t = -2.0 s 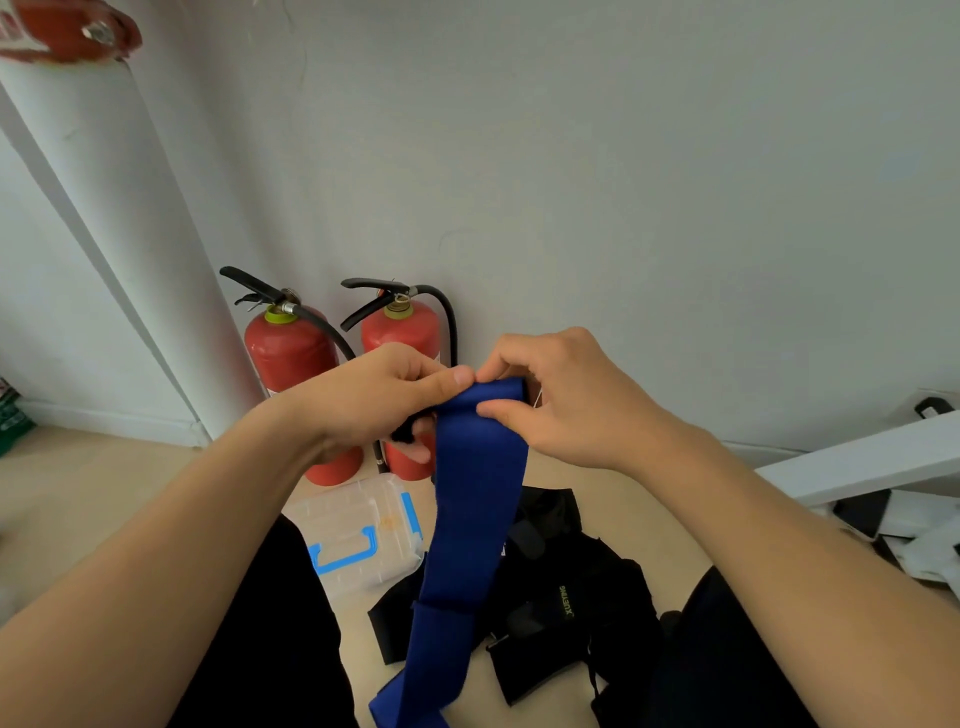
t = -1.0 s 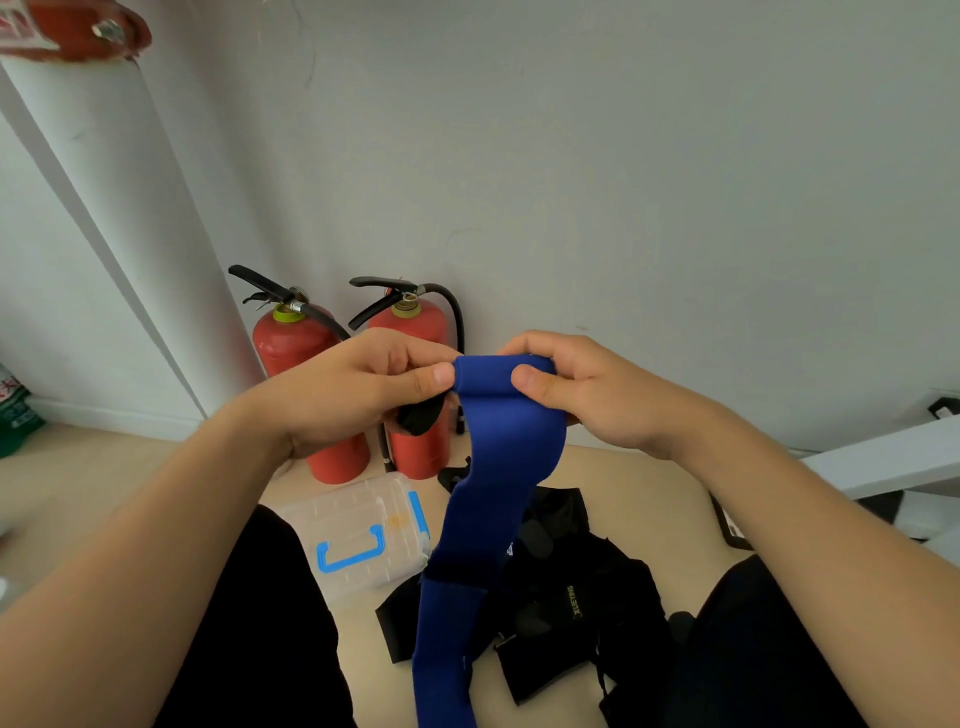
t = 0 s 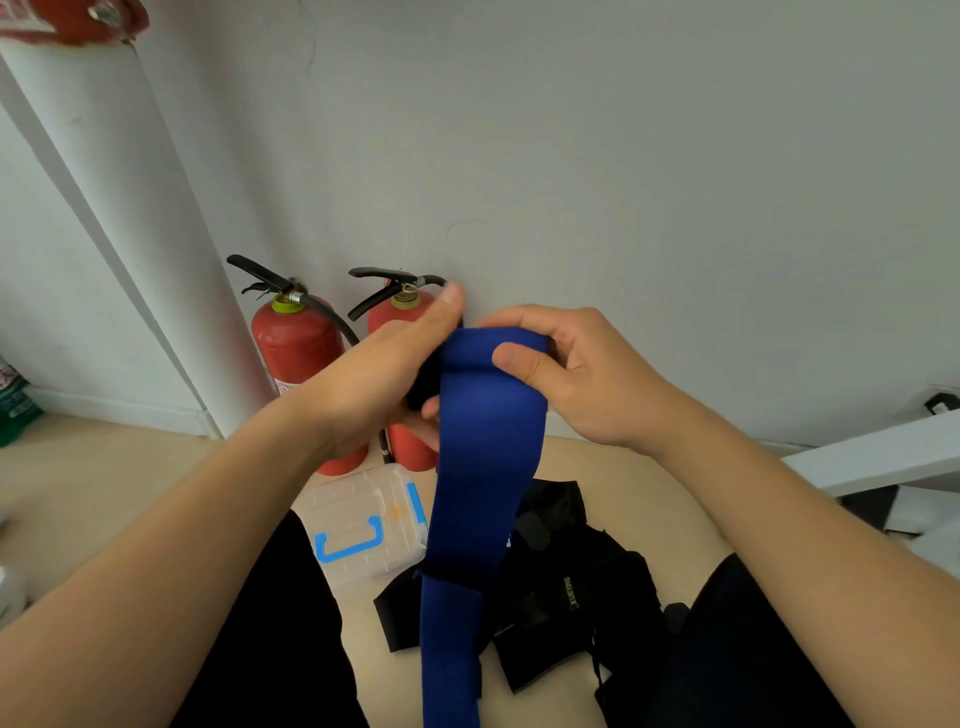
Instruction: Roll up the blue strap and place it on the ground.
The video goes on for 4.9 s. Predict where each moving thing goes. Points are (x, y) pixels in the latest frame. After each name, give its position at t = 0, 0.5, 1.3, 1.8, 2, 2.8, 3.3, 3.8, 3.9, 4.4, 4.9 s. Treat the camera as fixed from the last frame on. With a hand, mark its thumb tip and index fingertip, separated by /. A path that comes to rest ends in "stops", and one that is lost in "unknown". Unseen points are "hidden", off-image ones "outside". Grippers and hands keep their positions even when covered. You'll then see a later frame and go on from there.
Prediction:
blue strap: (490, 420) (481, 432) (495, 449) (489, 446) (467, 440) (470, 422) (480, 405) (483, 412) (480, 410) (483, 413) (486, 390)
left hand: (467, 295)/(465, 391) (474, 382)/(483, 368) (489, 383)/(487, 382) (476, 406)/(490, 386) (469, 409)/(486, 378) (481, 385)/(484, 347) (481, 345)/(487, 340) (490, 373)/(484, 336) (488, 374)/(477, 329) (496, 387)/(488, 350) (484, 354)/(489, 342)
right hand: (505, 349)/(473, 337) (501, 379)/(475, 372) (504, 403)/(509, 393) (498, 350)/(502, 398) (490, 370)/(482, 428) (501, 338)/(485, 408) (509, 341)/(494, 333) (498, 353)/(508, 359) (495, 355)/(505, 348) (492, 364)/(488, 333) (491, 409)/(514, 308)

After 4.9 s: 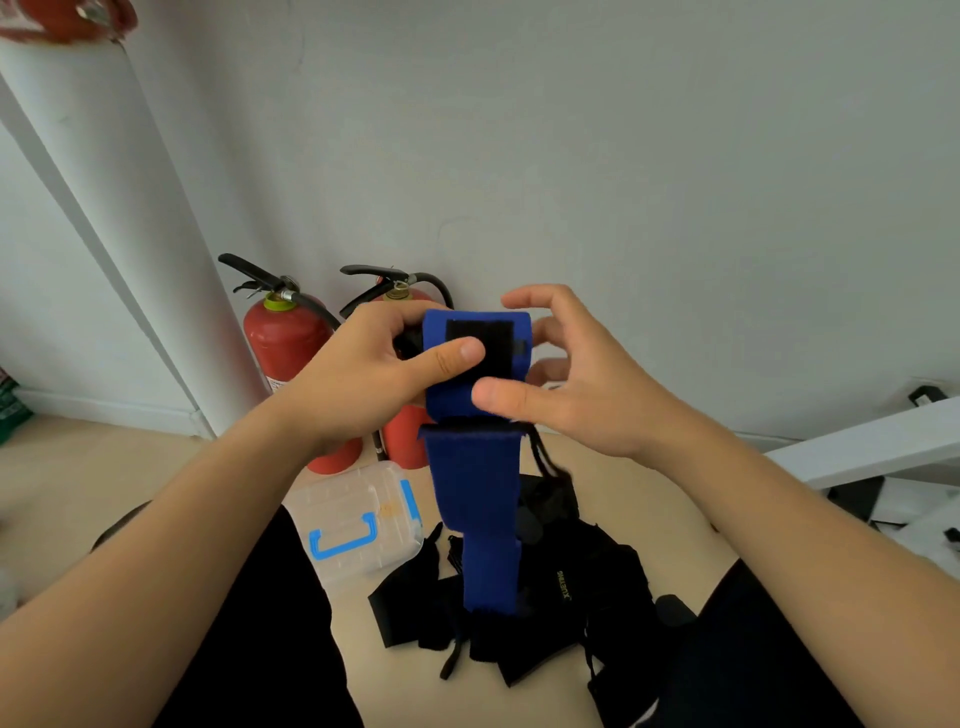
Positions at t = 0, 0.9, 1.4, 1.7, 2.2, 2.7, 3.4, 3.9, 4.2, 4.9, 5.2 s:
blue strap: (474, 381) (488, 405) (506, 361) (506, 368) (493, 387) (493, 374) (504, 380) (487, 375) (498, 390) (495, 386) (493, 376)
left hand: (471, 346)/(477, 335) (481, 391)/(492, 330) (450, 315)/(451, 304) (429, 306)/(448, 307) (480, 294)/(504, 340) (493, 380)/(487, 320) (499, 362)/(493, 325) (487, 345)/(467, 309) (507, 360)/(489, 333) (494, 373)/(507, 317) (485, 339)/(481, 333)
right hand: (478, 399)/(501, 301) (497, 345)/(490, 353) (534, 327)/(512, 323) (525, 327)/(512, 335) (499, 357)/(507, 334) (498, 343)/(500, 339) (518, 310)/(493, 325) (511, 325)/(478, 346) (511, 313)/(487, 344) (503, 314)/(462, 343) (505, 320)/(485, 323)

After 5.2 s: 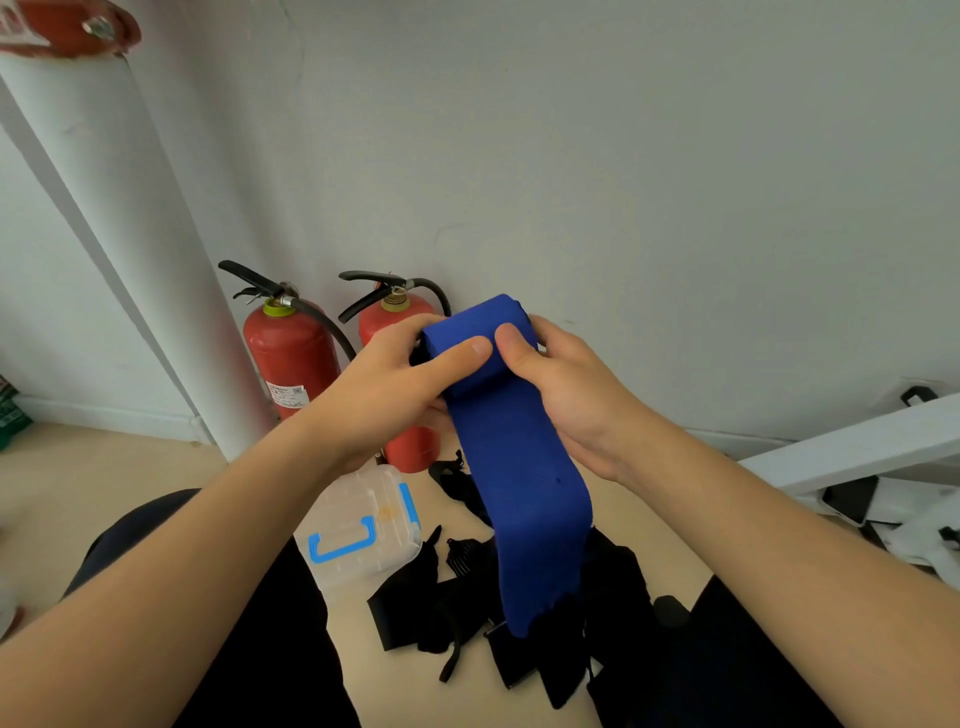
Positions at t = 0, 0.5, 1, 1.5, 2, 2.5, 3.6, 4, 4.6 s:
blue strap: (489, 378) (483, 387) (467, 368) (484, 368) (489, 371) (490, 361) (499, 392) (497, 398) (460, 506)
left hand: (481, 342)/(477, 336) (450, 364)/(489, 324) (464, 353)/(482, 343) (492, 387)/(469, 318) (503, 426)/(485, 357) (511, 433)/(501, 349) (521, 445)/(510, 345) (497, 346)/(499, 318) (427, 485)/(468, 465)
right hand: (499, 324)/(480, 326) (497, 372)/(513, 342) (523, 368)/(503, 320) (508, 335)/(485, 350) (493, 322)/(507, 339) (501, 312)/(518, 325) (508, 325)/(490, 334) (512, 336)/(494, 367) (447, 518)/(464, 446)

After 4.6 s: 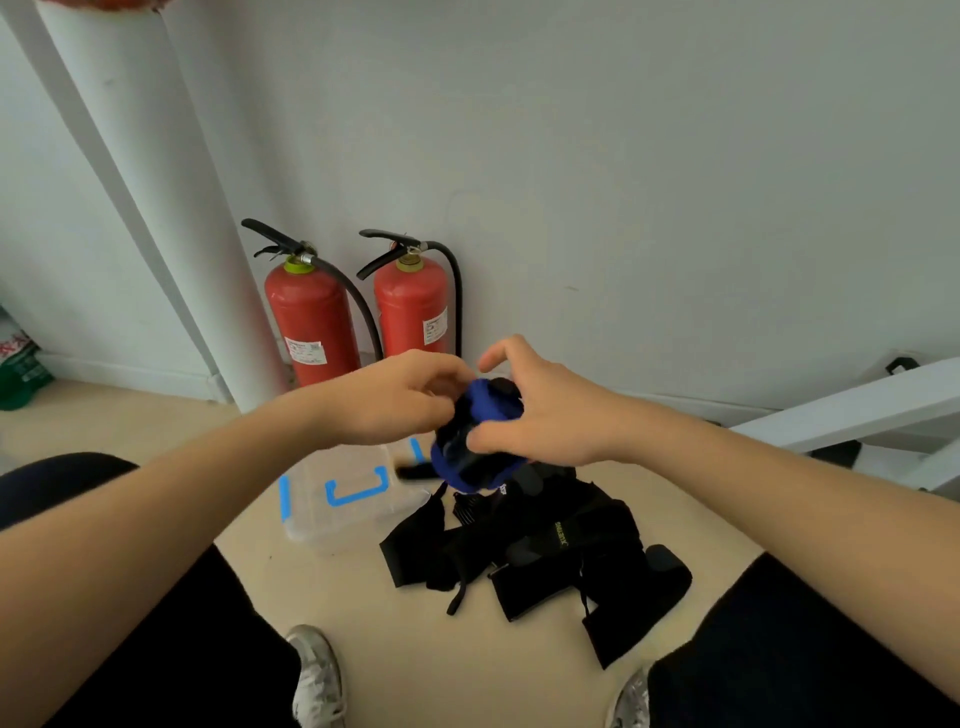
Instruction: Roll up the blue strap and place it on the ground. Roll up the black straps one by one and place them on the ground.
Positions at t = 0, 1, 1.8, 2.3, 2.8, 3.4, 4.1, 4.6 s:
blue strap: (477, 431) (360, 561) (342, 556) stops
narrow black strap with gray tab: hidden (630, 580) (630, 580) (630, 580) (643, 583) (634, 611) (532, 546) (496, 590)
black strap with yellow lettering: (560, 533) (560, 533) (560, 533) (557, 534) (575, 552) stops
black strap with white logo: (484, 519) (484, 519) (484, 519) (481, 517) (492, 528) (517, 514) stops
left hand: (448, 411)/(485, 395) (362, 574)/(342, 552) (476, 557)/(467, 512) (447, 563)/(439, 564) (445, 599)/(440, 585) (473, 630)/(484, 628) (547, 559)/(556, 542) (456, 586)/(465, 569)
right hand: (467, 437)/(481, 378) (502, 592)/(503, 589) (516, 634)/(507, 577) (540, 629)/(535, 608) (582, 641)/(606, 614) (572, 679)/(561, 656) (532, 513)/(509, 505) (565, 607)/(575, 608)

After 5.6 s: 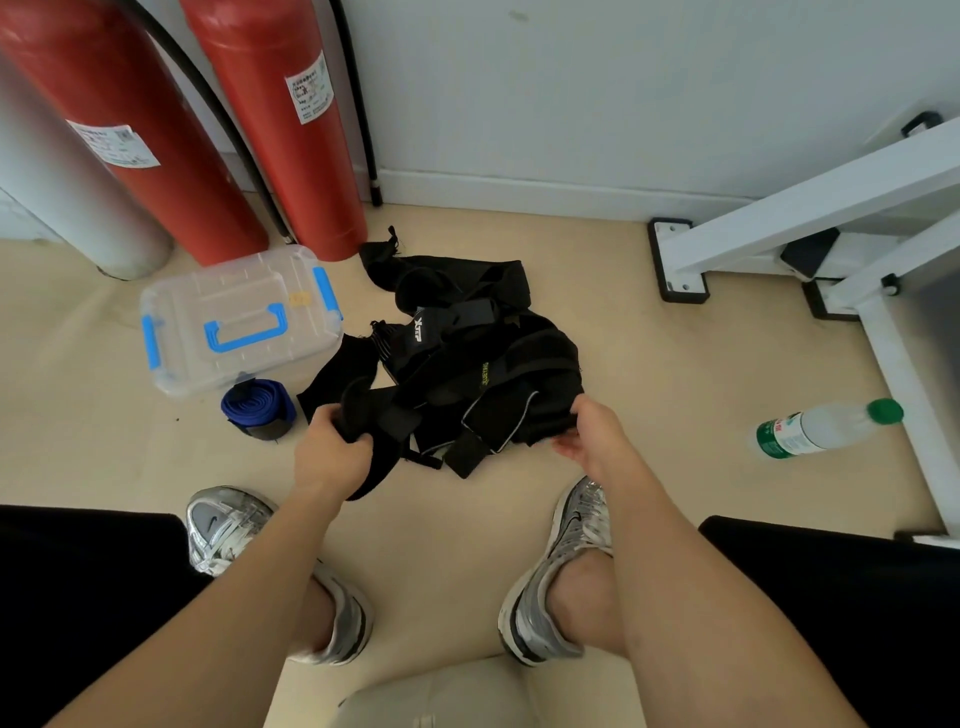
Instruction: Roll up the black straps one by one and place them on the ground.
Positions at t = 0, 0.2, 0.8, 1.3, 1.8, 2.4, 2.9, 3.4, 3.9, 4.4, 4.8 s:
narrow black strap with gray tab: (372, 438) (378, 445) (365, 454) (364, 516) (375, 532) (375, 532) (364, 511) (348, 477) (342, 372) (294, 374) (340, 377)
narrow black strap with gray tab: (425, 288) (425, 288) (425, 288) (425, 288) (425, 288) (425, 288) (433, 319) (382, 311) (374, 275) (357, 406) (341, 309)
black strap with yellow lettering: (510, 378) (514, 383) (544, 373) (570, 357) stops
black strap with white logo: (418, 342) (418, 342) (418, 342) (405, 350) (426, 366) (438, 379) (428, 404) stops
left hand: (367, 438)/(357, 418) (355, 462)/(367, 454) (343, 435)/(348, 442) (337, 491)/(324, 443) (397, 396)/(386, 384) (436, 393)/(426, 406) (345, 480)/(327, 448) (353, 410)/(356, 425) (343, 360)/(355, 333) (316, 273)/(349, 305) (398, 336)/(400, 334)
right hand: (569, 414)/(559, 414) (577, 399)/(572, 401) (598, 371)/(601, 348) (463, 413)/(446, 347) (470, 422)/(485, 389) (445, 364)/(461, 370) (471, 379)/(472, 332) (396, 297)/(427, 303) (404, 266)/(396, 288) (428, 439)/(397, 409) (376, 316)/(367, 316)

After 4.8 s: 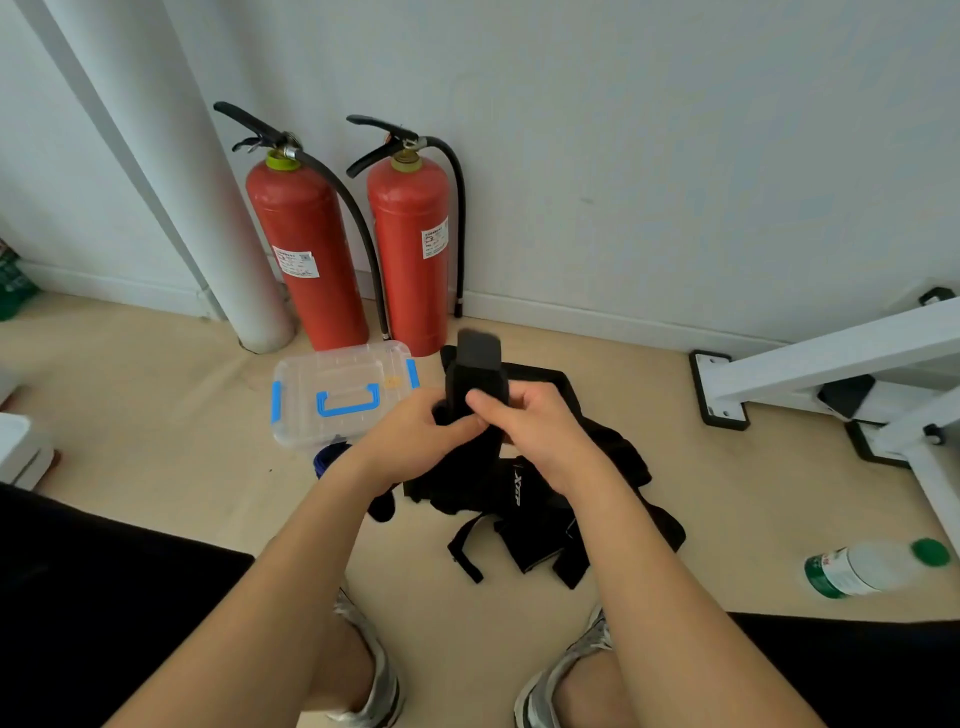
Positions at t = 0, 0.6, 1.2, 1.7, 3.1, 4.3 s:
narrow black strap with gray tab: (447, 435) (458, 431) (475, 416) (471, 428) (496, 433) (504, 430)
narrow black strap with gray tab: (477, 383) (542, 454) (540, 438) (531, 431) (519, 428) (561, 426)
left hand: (488, 414)/(488, 412) (457, 399)/(475, 382) (439, 364)/(472, 372) (467, 377)/(472, 385) (469, 382)/(491, 375) (467, 454)/(442, 425)
right hand: (471, 397)/(463, 397) (523, 381)/(487, 400) (500, 366)/(485, 383) (489, 369)/(479, 376) (496, 380)/(498, 387) (534, 394)/(522, 391)

